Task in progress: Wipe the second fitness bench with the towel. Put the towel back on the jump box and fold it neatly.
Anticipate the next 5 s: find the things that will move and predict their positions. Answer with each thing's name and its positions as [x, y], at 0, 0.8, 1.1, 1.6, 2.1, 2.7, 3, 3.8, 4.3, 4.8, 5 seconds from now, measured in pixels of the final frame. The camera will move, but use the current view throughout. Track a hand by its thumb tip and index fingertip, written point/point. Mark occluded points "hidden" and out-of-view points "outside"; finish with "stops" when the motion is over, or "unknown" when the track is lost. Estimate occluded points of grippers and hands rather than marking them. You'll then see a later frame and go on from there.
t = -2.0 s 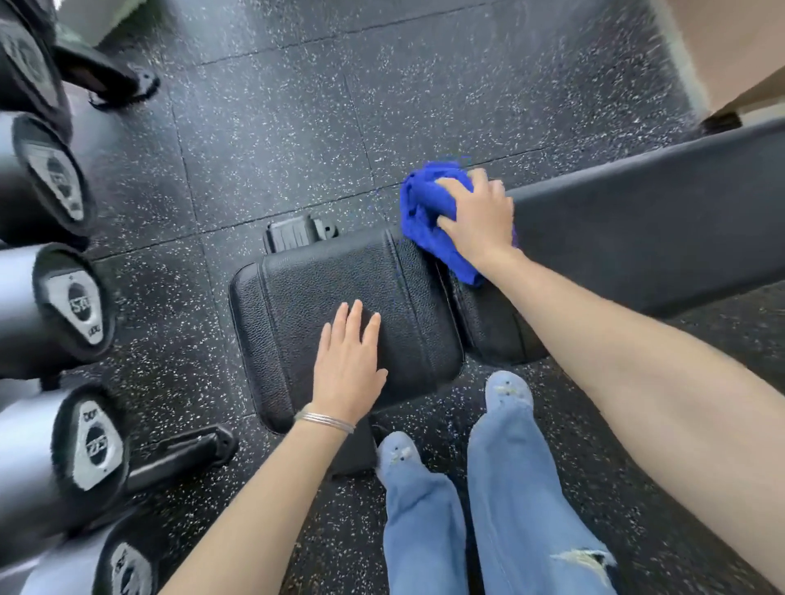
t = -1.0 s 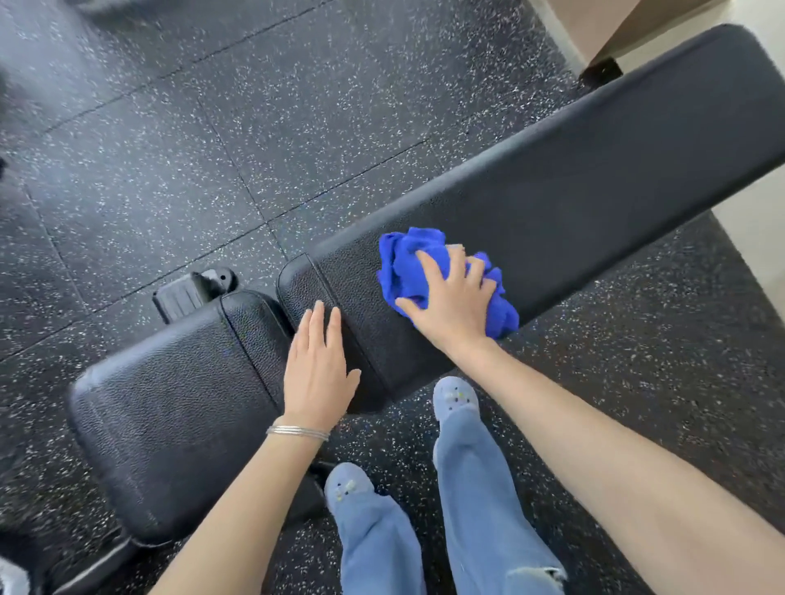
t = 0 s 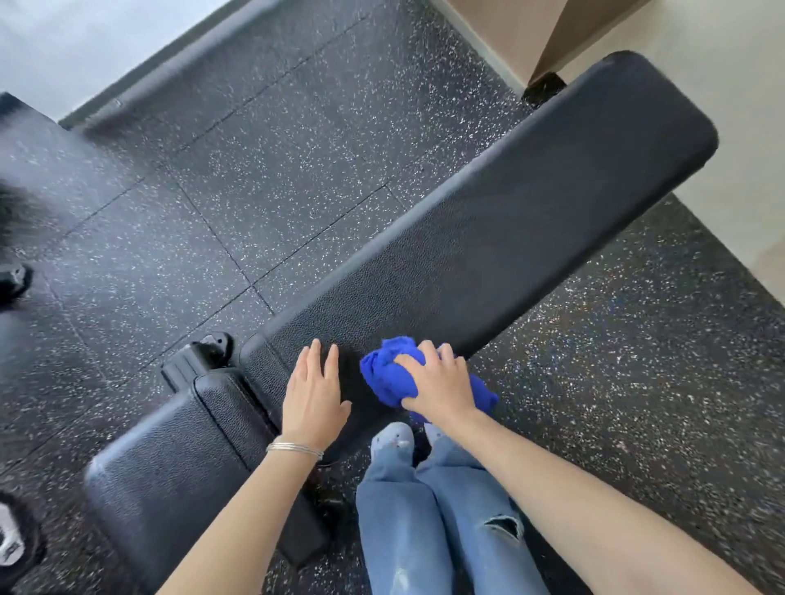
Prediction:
blue towel: [407, 377] [362, 130] hidden hidden hidden hidden hidden hidden hidden hidden hidden
left hand: [352, 396]/[330, 339] outside unknown
right hand: [405, 401]/[402, 360] [334, 148]/outside unknown

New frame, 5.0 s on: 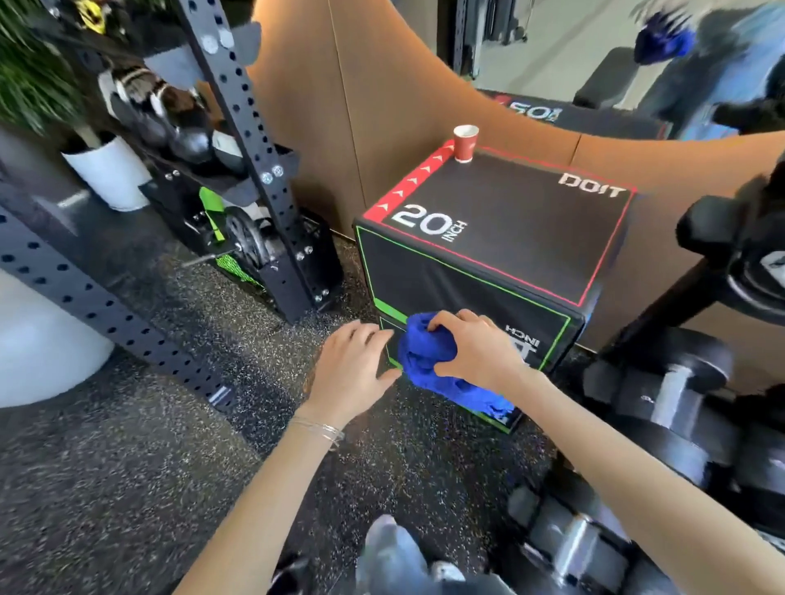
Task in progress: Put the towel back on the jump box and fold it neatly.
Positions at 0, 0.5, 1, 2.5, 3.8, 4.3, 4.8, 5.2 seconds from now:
blue towel: [442, 364] [418, 270] [438, 222] [468, 209] [490, 210] [489, 215] stops
left hand: [400, 369]/[388, 328] [390, 262]/[390, 235] [390, 225]/[393, 206] [478, 185]/[485, 171] [446, 196]/[454, 200] [441, 196]/[439, 193] [432, 199]/[432, 192] [481, 188]/[488, 185]
right hand: [437, 365]/[430, 328] [413, 268]/[415, 243] [429, 211]/[441, 196] [482, 193]/[492, 192] [530, 240]/[525, 241] [530, 233]/[544, 235] [532, 241]/[532, 242] [525, 239]/[525, 245]

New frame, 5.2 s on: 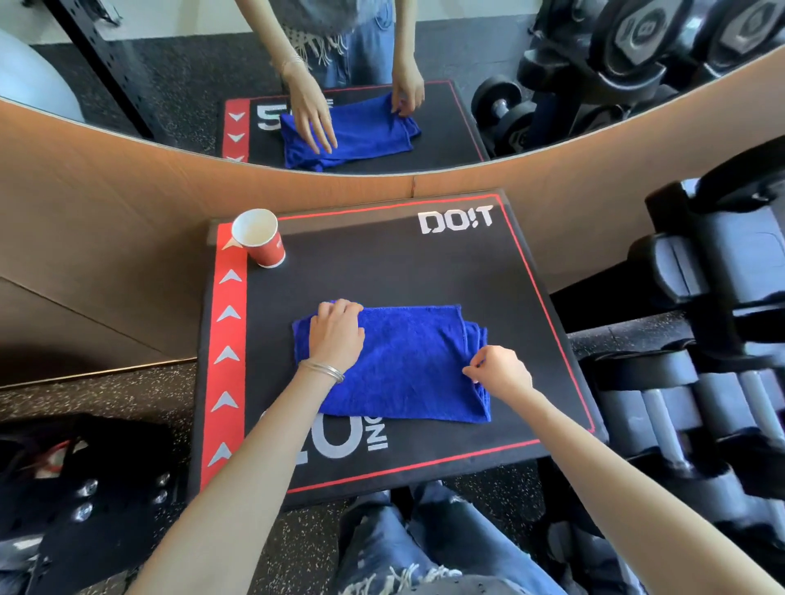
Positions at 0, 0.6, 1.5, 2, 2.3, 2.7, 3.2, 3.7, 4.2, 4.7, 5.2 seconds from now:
blue towel: [395, 363] [402, 367] [398, 362] [397, 368] [398, 371] [401, 375] [408, 387] [449, 379] [455, 380] [463, 346] [456, 254]
left hand: [357, 322]/[358, 304] [337, 318]/[334, 305] [348, 398]/[345, 386] [332, 386]/[328, 383] [316, 383]/[316, 374] [313, 386]/[290, 374] [322, 378]/[306, 376] [473, 416]/[457, 395] [472, 404]/[445, 395] [437, 368]/[427, 315] [439, 269]/[432, 228]
right hand: [471, 370]/[476, 377] [471, 319]/[459, 318] [453, 406]/[449, 402] [443, 410]/[438, 405] [425, 343]/[411, 338] [411, 320]/[393, 308] [356, 327]/[325, 326] [506, 359]/[484, 366] [457, 375]/[426, 360] [477, 363]/[474, 327] [475, 263]/[470, 235]

